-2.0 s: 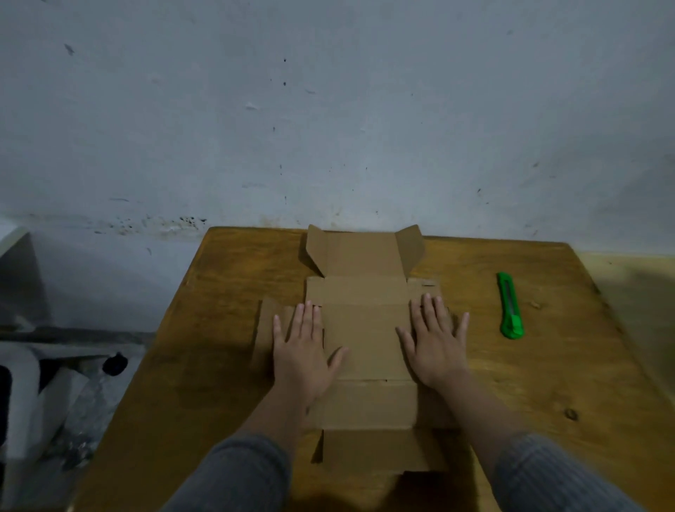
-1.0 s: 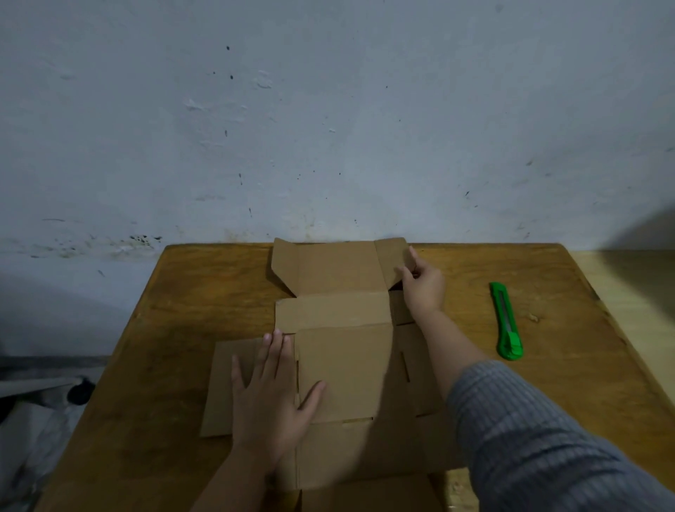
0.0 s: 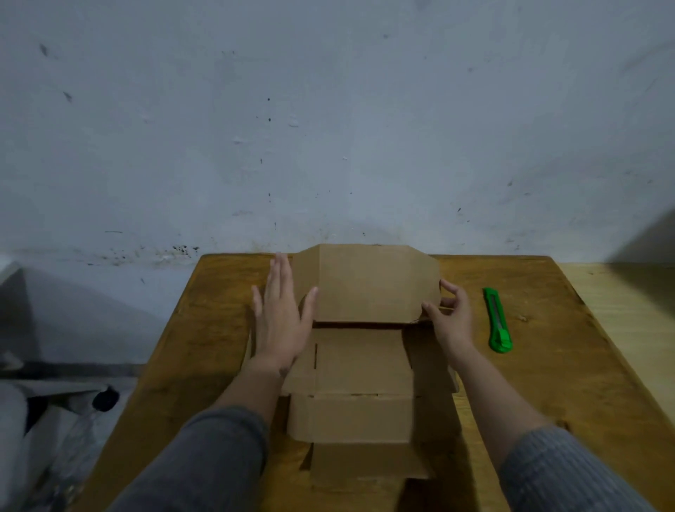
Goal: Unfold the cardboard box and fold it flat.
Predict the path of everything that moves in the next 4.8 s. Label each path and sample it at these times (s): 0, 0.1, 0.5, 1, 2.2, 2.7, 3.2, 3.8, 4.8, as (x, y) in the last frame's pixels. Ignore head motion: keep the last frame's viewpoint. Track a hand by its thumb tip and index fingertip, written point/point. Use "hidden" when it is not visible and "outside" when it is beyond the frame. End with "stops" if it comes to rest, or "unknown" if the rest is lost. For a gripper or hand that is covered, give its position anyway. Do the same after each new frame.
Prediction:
brown cardboard box: (361, 357) (361, 358) (361, 359) (362, 368) (356, 363) (355, 370) (349, 356) (341, 343) (345, 337)
left hand: (314, 284)/(278, 251) (325, 262)/(307, 224) (348, 279)/(344, 242) (339, 298)/(344, 257) (336, 298)/(343, 295) (350, 358)/(333, 330) (334, 364)/(324, 323) (317, 339)/(324, 318) (327, 351)/(316, 315)
right hand: (425, 302)/(441, 280) (425, 303)/(442, 283) (427, 316)/(441, 292) (420, 347)/(455, 307) (405, 300)/(400, 289) (417, 391)/(407, 371) (409, 389)/(395, 370) (396, 372)/(411, 339) (432, 342)/(427, 327)

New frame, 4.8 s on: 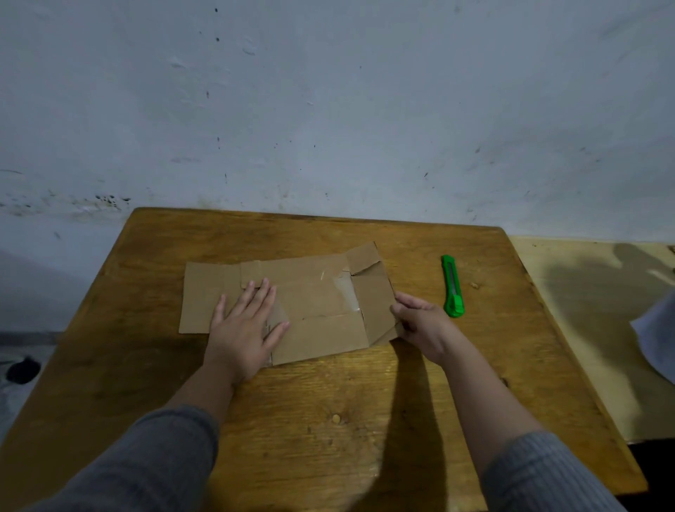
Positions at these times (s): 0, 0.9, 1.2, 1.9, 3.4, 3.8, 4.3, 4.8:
brown cardboard box: (304, 304) (287, 307) (286, 306) (282, 303) (296, 295) (309, 290) stops
left hand: (284, 319)/(272, 281) (285, 317)/(273, 282) (285, 316)/(273, 282) (217, 332)/(179, 303) (274, 288)/(274, 269) (307, 300)/(303, 279) (309, 303)/(309, 281) (308, 325)/(308, 303)
right hand: (392, 309)/(388, 294) (337, 333)/(335, 301) (336, 333)/(338, 306) (335, 324)/(333, 295) (330, 321)/(330, 291) (333, 321)/(333, 290) (333, 289)/(336, 259) (318, 275)/(322, 248)

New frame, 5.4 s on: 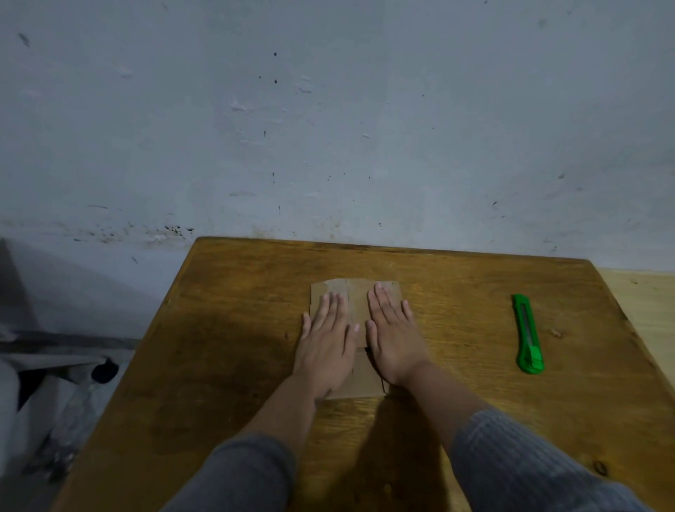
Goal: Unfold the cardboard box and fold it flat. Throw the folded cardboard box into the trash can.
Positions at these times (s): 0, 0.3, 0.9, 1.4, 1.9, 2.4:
brown cardboard box: (359, 336) (360, 335) (359, 335) (362, 335) (395, 372) outside
left hand: (355, 321)/(341, 290) (349, 312)/(339, 283) (352, 312)/(342, 282) (351, 313)/(334, 283) (383, 350)/(367, 315) outside
right hand: (370, 320)/(372, 288) (370, 319)/(372, 287) (368, 318)/(371, 286) (375, 317)/(377, 291) (414, 357)/(417, 323) outside

